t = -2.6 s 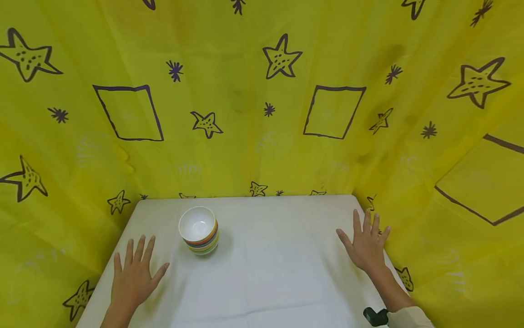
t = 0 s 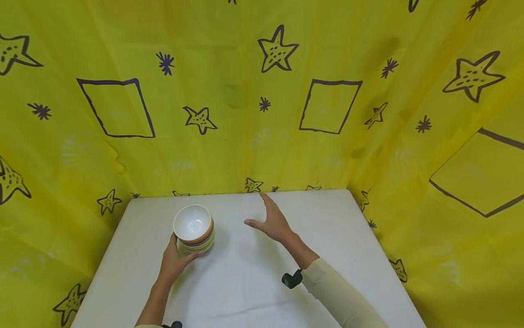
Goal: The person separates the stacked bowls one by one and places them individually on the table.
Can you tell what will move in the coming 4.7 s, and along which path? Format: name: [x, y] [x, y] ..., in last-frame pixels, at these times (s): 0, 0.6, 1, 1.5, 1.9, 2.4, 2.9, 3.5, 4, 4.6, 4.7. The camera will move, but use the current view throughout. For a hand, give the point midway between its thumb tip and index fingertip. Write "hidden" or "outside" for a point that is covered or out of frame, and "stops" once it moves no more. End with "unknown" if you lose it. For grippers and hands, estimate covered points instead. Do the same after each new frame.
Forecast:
white bowl: [192, 223] [192, 223] [192, 223] [192, 223] [192, 223] [191, 223] [193, 221] [195, 219] [194, 217] [196, 209] [200, 206]
right hand: [257, 207] [240, 209] [226, 213] [215, 215] [209, 218] [197, 226] [198, 224] [199, 222] [198, 220] [202, 212] [206, 209]

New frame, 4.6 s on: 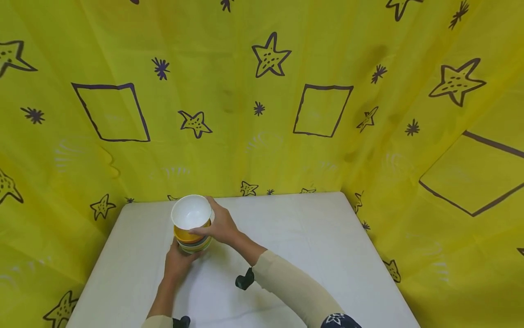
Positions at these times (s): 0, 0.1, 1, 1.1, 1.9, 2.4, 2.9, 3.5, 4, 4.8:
white bowl: [192, 212] [195, 209] [230, 213] [230, 217] [232, 230] stops
right hand: [197, 215] [201, 212] [234, 216] [235, 219] [238, 233] [239, 235] [239, 234] [239, 225] [225, 210] [202, 221]

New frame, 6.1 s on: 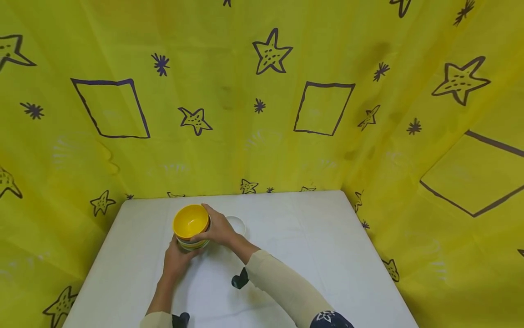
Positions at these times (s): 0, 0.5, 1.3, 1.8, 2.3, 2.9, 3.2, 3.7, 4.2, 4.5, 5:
yellow bowl: [191, 221] [191, 222] [193, 217] [199, 211] [214, 208] [245, 204] [254, 208] [258, 217] [261, 225] stops
right hand: [198, 221] [196, 223] [199, 218] [204, 213] [221, 211] [252, 206] [260, 211] [264, 220] [267, 228] stops

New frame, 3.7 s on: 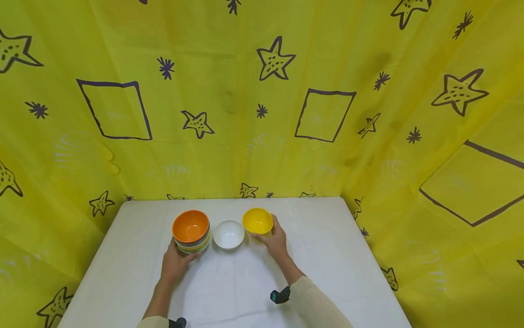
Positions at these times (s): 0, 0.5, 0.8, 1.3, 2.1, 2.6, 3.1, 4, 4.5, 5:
right hand: [263, 224] [266, 232] [267, 233] [268, 233] [271, 227] [259, 213] [237, 210] [203, 220] [198, 225] [196, 227]

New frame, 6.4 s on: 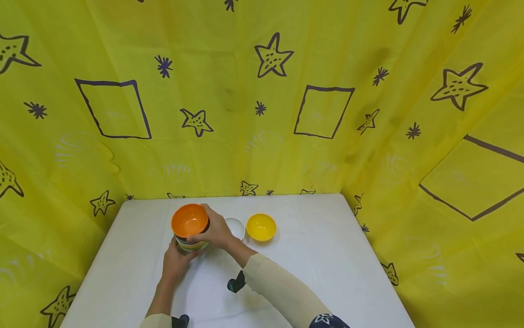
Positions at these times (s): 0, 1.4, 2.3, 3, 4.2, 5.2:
orange bowl: [190, 221] [221, 206] [268, 201] [288, 212] [291, 227] [292, 227]
right hand: [193, 223] [225, 208] [272, 202] [293, 214] [300, 229] [278, 205]

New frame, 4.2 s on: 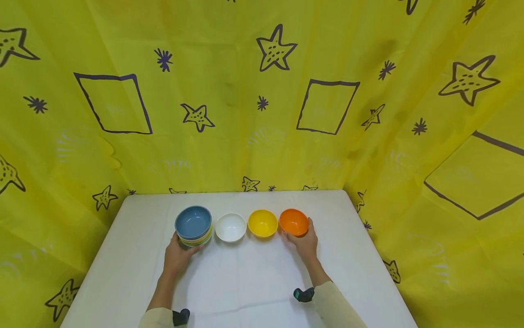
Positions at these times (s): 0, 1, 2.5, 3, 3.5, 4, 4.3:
right hand: [302, 226] [280, 202] [199, 220] stops

